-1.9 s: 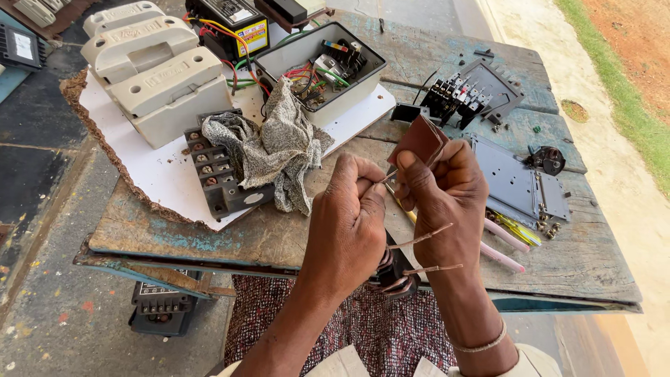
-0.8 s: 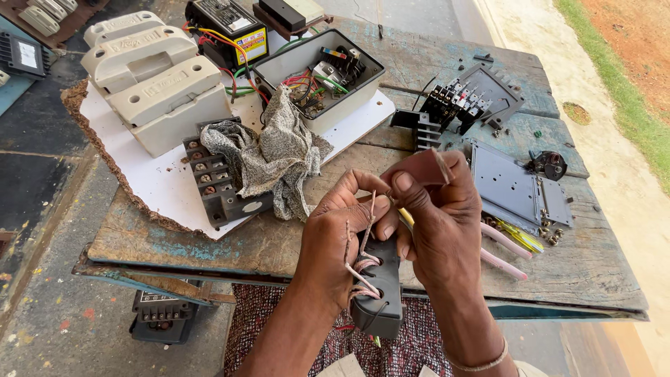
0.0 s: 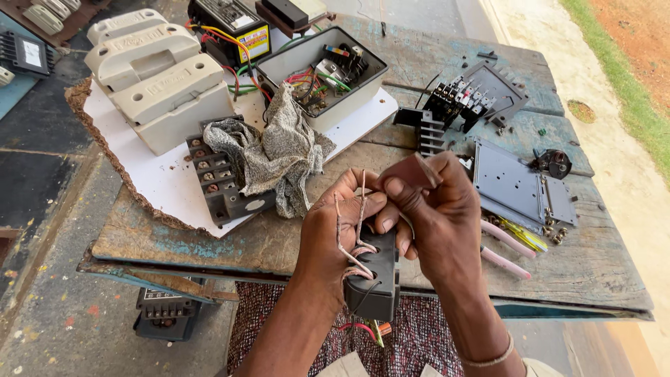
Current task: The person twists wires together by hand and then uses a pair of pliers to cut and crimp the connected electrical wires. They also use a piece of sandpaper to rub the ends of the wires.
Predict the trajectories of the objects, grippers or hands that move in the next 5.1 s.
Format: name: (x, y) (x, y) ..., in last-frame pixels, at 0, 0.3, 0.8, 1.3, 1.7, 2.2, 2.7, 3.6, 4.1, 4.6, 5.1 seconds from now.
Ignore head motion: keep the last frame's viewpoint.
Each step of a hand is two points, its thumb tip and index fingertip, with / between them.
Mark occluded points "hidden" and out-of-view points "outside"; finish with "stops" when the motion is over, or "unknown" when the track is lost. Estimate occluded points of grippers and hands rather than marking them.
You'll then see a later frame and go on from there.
folded reddish-brown sandpaper: (410, 173) (408, 172) (406, 173) (402, 172) (408, 150) (412, 151) (406, 166) (419, 155) (426, 155) (413, 157) (413, 167)
black electrical component with wire leads: (373, 274) (382, 274) (373, 271) (371, 267) (372, 270) (382, 270) (374, 270) (350, 269) (350, 275) (374, 279) (393, 290)
left hand: (380, 191)/(383, 186) (384, 191)/(384, 186) (378, 186)/(385, 187) (376, 186)/(380, 185) (373, 188)/(378, 187) (374, 192)/(376, 186) (376, 186)/(381, 183) (378, 198)/(390, 171) (379, 201)/(393, 175) (381, 195)/(383, 171) (383, 198)/(376, 161)
right hand: (393, 177)/(404, 182) (392, 175)/(405, 181) (388, 175)/(400, 178) (386, 174)/(399, 182) (395, 165)/(408, 172) (397, 164)/(403, 169) (388, 171)/(394, 174) (404, 163)/(406, 164) (414, 167)/(418, 161) (402, 169)/(401, 170) (398, 182)/(403, 177)

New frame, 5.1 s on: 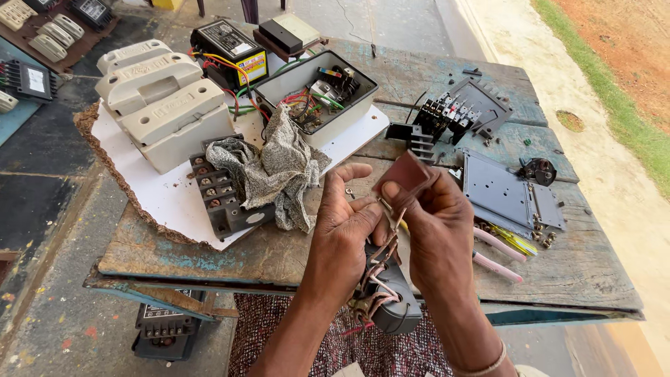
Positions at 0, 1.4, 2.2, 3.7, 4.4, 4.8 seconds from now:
folded reddish-brown sandpaper: (405, 175) (424, 173) (417, 177) (421, 173) (453, 165) (452, 191)
black electrical component with wire leads: (390, 293) (352, 286) (349, 288) (344, 285) (339, 293) (379, 294)
left hand: (378, 205)/(371, 170) (378, 207)/(396, 176) (375, 207)/(392, 170) (373, 210)/(393, 179) (370, 211)/(389, 184) (374, 211)/(372, 210)
right hand: (391, 189)/(397, 185) (409, 188)/(414, 181) (404, 189)/(405, 188) (404, 187)/(408, 185) (439, 174)/(436, 165) (465, 206)/(449, 178)

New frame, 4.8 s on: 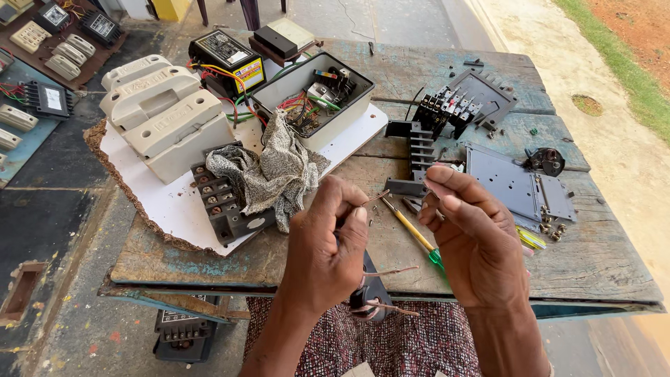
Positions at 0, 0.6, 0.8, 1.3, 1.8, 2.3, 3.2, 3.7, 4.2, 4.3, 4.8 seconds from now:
folded reddish-brown sandpaper: (440, 186) (419, 229) (407, 243) (411, 244) (409, 247) (417, 239) (423, 247) (466, 212) (422, 202) (404, 199) (424, 210)
black electrical component with wire leads: (368, 293) (380, 294) (384, 294) (385, 303) (383, 308) (387, 308) (388, 307) (365, 296) (354, 295) (354, 299) (366, 306)
left hand: (361, 211)/(359, 210) (367, 249)/(373, 240) (368, 247)/(374, 236) (382, 252)/(380, 236) (384, 246)/(387, 233) (388, 240)/(386, 232) (395, 245)/(397, 235) (376, 220)/(369, 230) (370, 212)/(381, 229) (371, 212)/(383, 232) (381, 210)/(393, 231)
right hand: (452, 202)/(437, 174) (417, 234)/(403, 222) (416, 243)/(396, 234) (422, 242)/(401, 229) (428, 245)/(401, 231) (433, 236)/(413, 223) (449, 237)/(422, 222) (495, 212)/(470, 186) (431, 201)/(437, 192) (410, 212)/(417, 197) (407, 212)/(433, 168)

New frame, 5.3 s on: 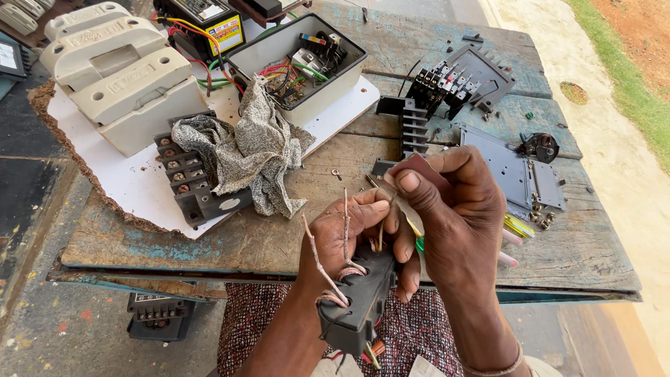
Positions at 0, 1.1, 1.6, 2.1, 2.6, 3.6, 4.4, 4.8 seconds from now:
folded reddish-brown sandpaper: (419, 173) (405, 179) (407, 184) (410, 164) (408, 184) (399, 164) stops
black electrical component with wire leads: (358, 301) (357, 288) (351, 291) (367, 290) (358, 293) (361, 286) (387, 295) (390, 294)
left hand: (376, 202)/(387, 226) (377, 197)/(383, 222) (370, 195)/(380, 222) (375, 197)/(382, 223) (373, 195)/(380, 218) (364, 191)/(374, 220) (370, 193)/(385, 218) (369, 194)/(382, 221)
right hand: (411, 178)/(417, 183) (400, 179)/(405, 183) (395, 179)/(399, 187) (402, 166)/(410, 176) (395, 177)/(400, 187) (395, 165)/(398, 183) (392, 171)/(408, 184) (393, 168)/(404, 180)

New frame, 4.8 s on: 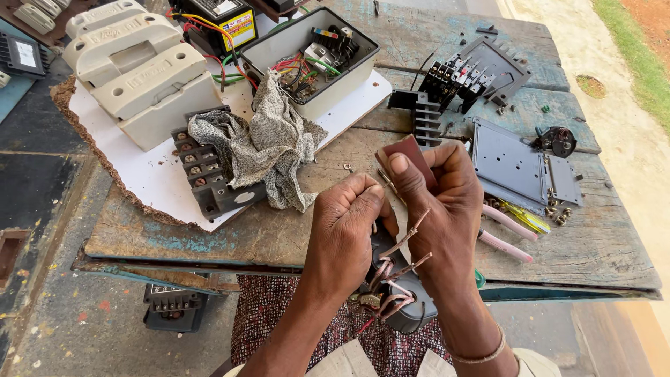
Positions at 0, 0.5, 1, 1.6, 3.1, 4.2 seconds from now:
folded reddish-brown sandpaper: (408, 160) (406, 164) (409, 176) (444, 147) (432, 197) (450, 201)
black electrical component with wire leads: (399, 288) (385, 290) (388, 285) (353, 287) (387, 289) (379, 292)
left hand: (378, 189)/(391, 216) (378, 189)/(389, 215) (377, 180)/(388, 206) (370, 191)/(379, 214) (398, 197)/(389, 211) (402, 206)/(389, 218)
right hand: (402, 163)/(412, 175) (399, 167)/(409, 176) (397, 170)/(410, 181) (445, 148)/(444, 155) (453, 194)/(428, 183) (480, 193)/(449, 186)

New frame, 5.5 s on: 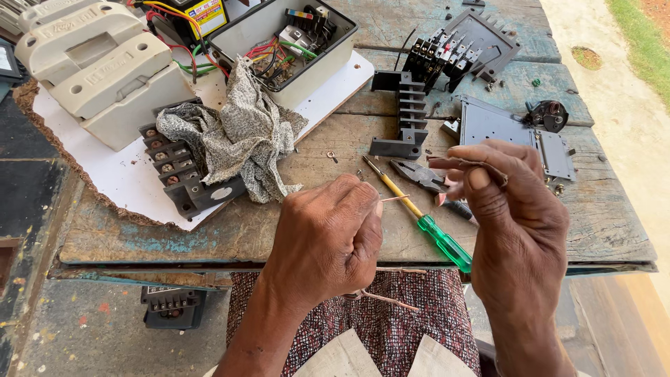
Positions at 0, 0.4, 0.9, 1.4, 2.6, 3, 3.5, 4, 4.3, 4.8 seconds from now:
folded reddish-brown sandpaper: (476, 169) (440, 194) (417, 191) (414, 187) (406, 163) (398, 181) (396, 187) (400, 189) (406, 181) (406, 186)
black electrical component with wire leads: (357, 293) (375, 284) (383, 287) (383, 288) hidden hidden hidden (263, 238) stops
left hand: (374, 208)/(367, 212) (366, 209)/(366, 205) (371, 216)/(372, 206) (375, 210)/(374, 203) (367, 209)/(363, 206) (367, 206)/(365, 194) (367, 207)/(362, 197) (371, 205)/(365, 194) stops
right hand: (476, 176)/(458, 156) (441, 204)/(427, 175) (398, 191)/(403, 178) (395, 180)/(410, 201) (393, 159)/(403, 191) (384, 175)/(381, 193) (381, 179)/(378, 196) (385, 180)/(381, 198) (390, 173)/(386, 196) (388, 175)/(387, 200)

